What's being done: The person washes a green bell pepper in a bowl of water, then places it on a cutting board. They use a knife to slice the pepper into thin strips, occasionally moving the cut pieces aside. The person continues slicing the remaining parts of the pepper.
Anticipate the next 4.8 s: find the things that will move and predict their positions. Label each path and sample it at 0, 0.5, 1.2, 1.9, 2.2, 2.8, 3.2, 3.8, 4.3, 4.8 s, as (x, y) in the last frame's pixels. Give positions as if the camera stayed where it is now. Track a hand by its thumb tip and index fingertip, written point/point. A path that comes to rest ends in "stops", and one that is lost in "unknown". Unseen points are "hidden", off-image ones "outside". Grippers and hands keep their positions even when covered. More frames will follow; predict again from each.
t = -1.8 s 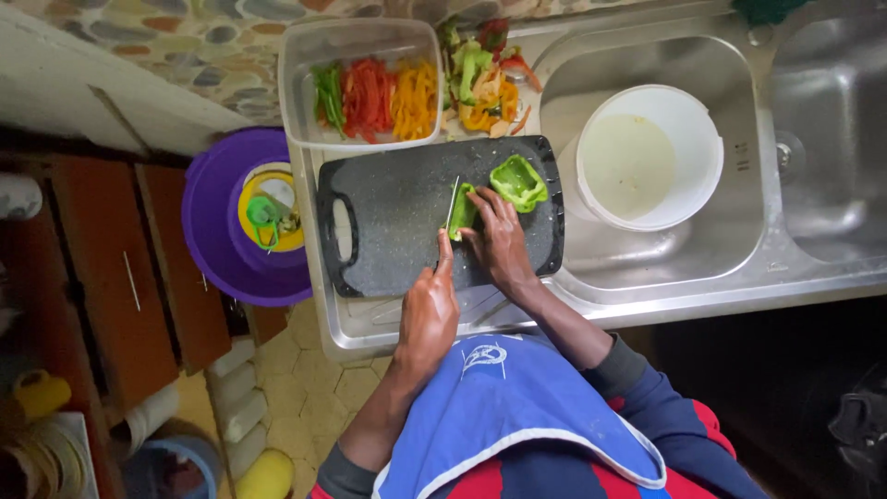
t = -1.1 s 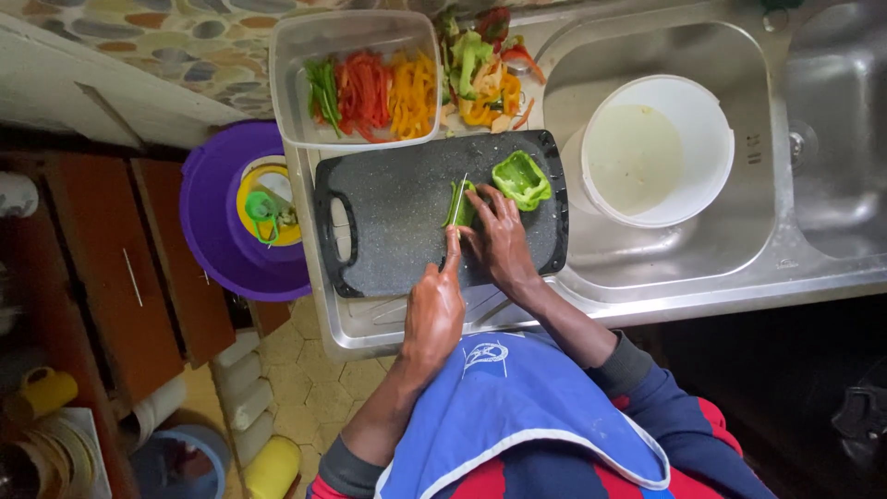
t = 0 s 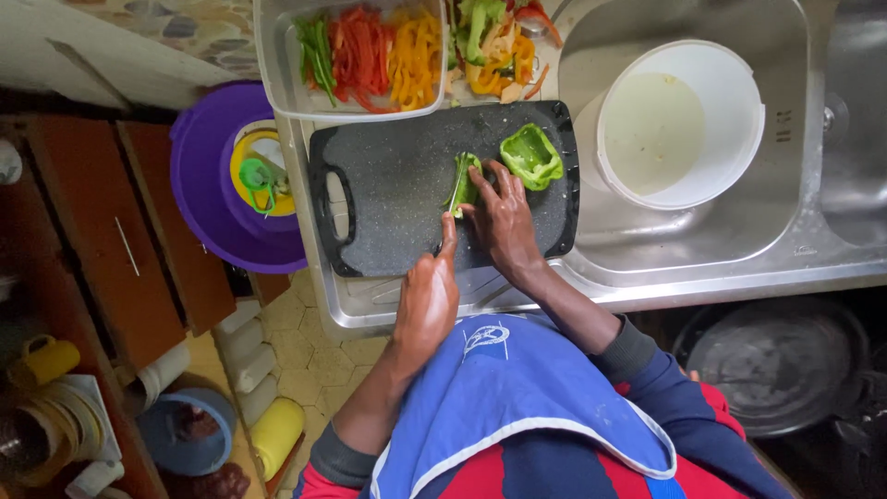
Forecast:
black-handled kitchen knife: (452, 211) (441, 245) (450, 213) (455, 193) (456, 185) (446, 225) (445, 228) (446, 218) (458, 199) (459, 191)
left hand: (440, 269)/(452, 216) (429, 308)/(438, 255) (449, 268)/(449, 216) (452, 248)/(457, 197) (452, 242)/(458, 191) (436, 287)/(445, 232) (436, 291)/(445, 236) (445, 274)/(442, 223) (455, 254)/(458, 203) (455, 251)/(458, 198)

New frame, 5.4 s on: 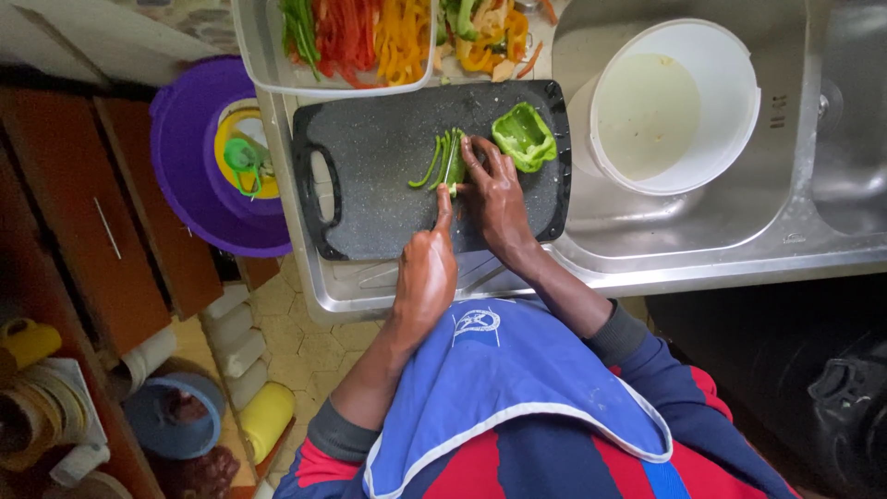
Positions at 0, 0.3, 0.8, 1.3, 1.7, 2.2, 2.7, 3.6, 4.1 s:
black-handled kitchen knife: (445, 182) (438, 212) (429, 219) (445, 178) (449, 169) (432, 223) (431, 208) (449, 169) (445, 181)
left hand: (439, 243)/(447, 189) (430, 273)/(436, 221) (427, 272)/(424, 225) (442, 234)/(446, 185) (442, 229)/(450, 175) (426, 283)/(430, 233) (431, 265)/(425, 216) (444, 226)/(450, 175) (434, 238)/(447, 187)

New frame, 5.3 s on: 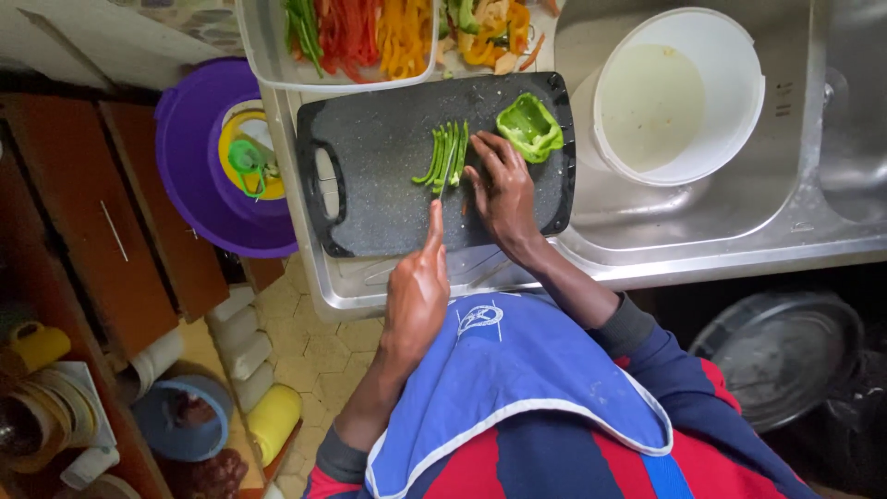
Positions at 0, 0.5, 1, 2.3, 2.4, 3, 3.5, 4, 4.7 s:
black-handled kitchen knife: (439, 197) (450, 182) (450, 179) (455, 175) (455, 174) (458, 171) stops
left hand: (442, 254)/(438, 201) (448, 234)/(450, 186) (449, 230)/(451, 184) (443, 231)/(452, 185) (443, 231)/(452, 184) (446, 224)/(455, 177) (442, 216)/(455, 173) stops
right hand: (466, 168)/(470, 138) (464, 169)/(471, 143) (454, 191)/(461, 161) (461, 177)/(461, 162) (462, 177)/(462, 162) (462, 176)/(463, 161) (462, 170)/(462, 157) (462, 173)/(462, 158) (461, 132)/(457, 130)

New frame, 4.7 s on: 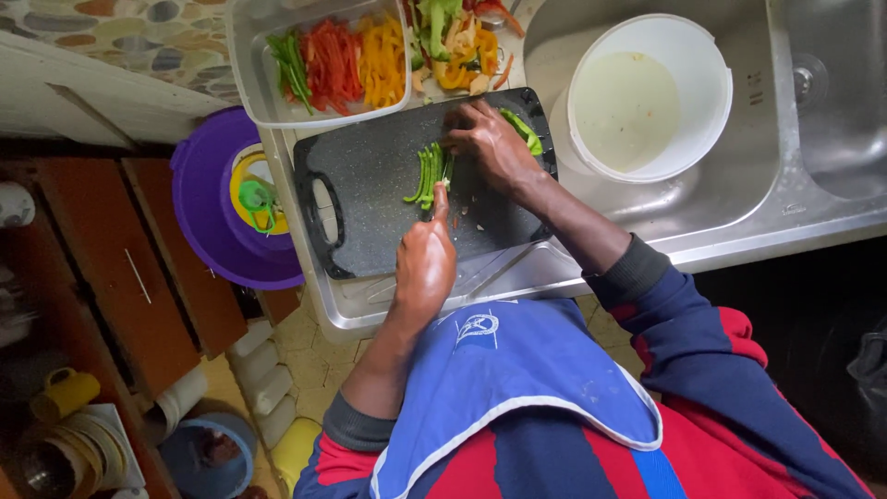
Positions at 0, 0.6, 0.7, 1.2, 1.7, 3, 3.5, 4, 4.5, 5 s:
black-handled kitchen knife: (443, 182) (441, 189) (441, 195) (434, 224) (426, 246) (426, 242) (421, 245) (420, 247) (421, 238) (420, 251)
left hand: (433, 230)/(442, 189) (433, 243)/(439, 196) (433, 247)/(439, 201) (428, 274)/(428, 229) (419, 291)/(418, 250) (417, 296)/(421, 250) (415, 295)/(419, 253) (413, 293)/(414, 251) (415, 289)/(420, 247) (414, 286)/(425, 254)
right hand: (445, 150)/(442, 149) (448, 147)/(453, 148) (446, 148)/(451, 148) (451, 146)/(450, 145) (449, 150)/(455, 145) (452, 212)/(456, 206) (427, 215)/(427, 210) (444, 192)/(436, 191) (430, 207)/(425, 211) (419, 203)/(418, 201)

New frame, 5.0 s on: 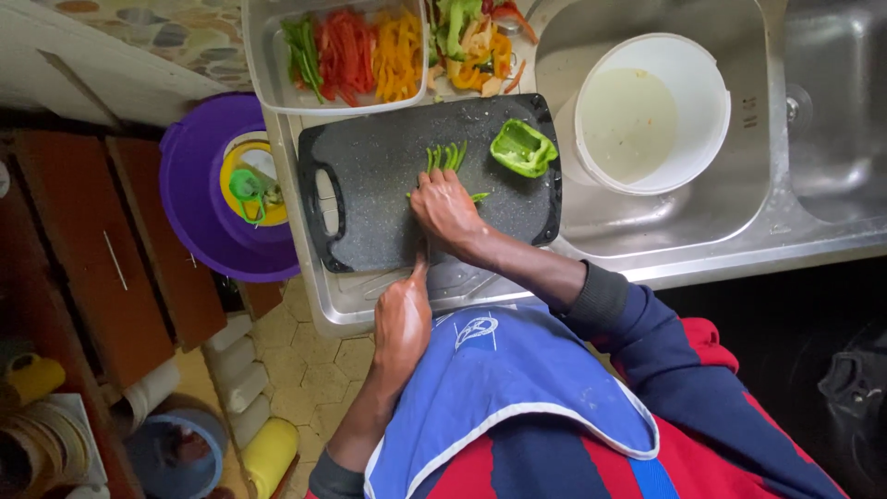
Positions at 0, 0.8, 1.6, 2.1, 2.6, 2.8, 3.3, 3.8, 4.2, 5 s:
black-handled kitchen knife: (423, 249) (410, 239) (364, 198) (364, 198) (364, 198) (364, 198) (364, 198) (364, 198) (384, 204) (436, 206)
flat green pepper piece: (445, 161) (441, 173) (448, 167) (470, 167) (450, 170) (440, 165) (304, 49) (301, 58) stops
hollow green bell pepper half: (523, 147) (523, 147) (523, 147) (523, 147) (523, 147) (523, 147) (523, 147) (523, 147) (493, 182) (563, 172)
left hand: (415, 285)/(428, 253) (409, 289)/(405, 245) (432, 188)/(421, 158) (464, 183)/(465, 161) (452, 172)/(450, 155) (427, 166)/(429, 153) (278, 43)/(278, 8) (376, 228)/(360, 205) (379, 242)/(364, 197) (427, 247)/(414, 207)
right hand: (424, 202)/(422, 200) (472, 29)/outside (469, 220)/(467, 199) (474, 196)/(465, 178) (469, 202)/(454, 174) (463, 194)/(448, 177) (499, 197)/(492, 181) (543, 168)/(554, 135) (504, 181)/(511, 166) (587, 160)/(559, 144)

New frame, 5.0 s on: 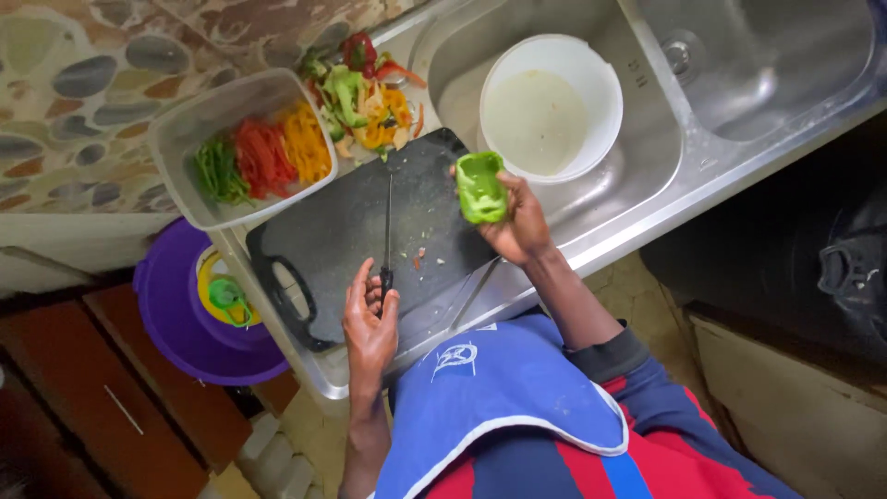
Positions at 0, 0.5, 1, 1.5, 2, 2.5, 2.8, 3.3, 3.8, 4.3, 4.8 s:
black-handled kitchen knife: (387, 255) (389, 256) (405, 249) (420, 241) (419, 241) (402, 254) (403, 254) (404, 258) (414, 260) (422, 264) (386, 211)
hollow green bell pepper half: (481, 187) (564, 113) (546, 147) (514, 149) (471, 172) (441, 183) (438, 184) (424, 188) (427, 184) (428, 184) (462, 158)
left hand: (391, 295)/(367, 263) (397, 294)/(374, 265) (410, 289)/(389, 257) (422, 281)/(413, 252) (414, 282)/(405, 246) (403, 293)/(392, 260) (404, 297)/(392, 265) (410, 294)/(392, 263) (419, 302)/(404, 270) (420, 306)/(412, 273) (387, 247)/(372, 216)
right hand: (497, 169)/(469, 163) (548, 110)/(563, 93) (569, 111)/(532, 122) (537, 125)/(511, 116) (485, 128)/(446, 150) (471, 121)/(416, 163) (468, 121)/(410, 163) (453, 133)/(395, 170) (463, 130)/(397, 168) (461, 133)/(397, 164) (503, 117)/(443, 132)

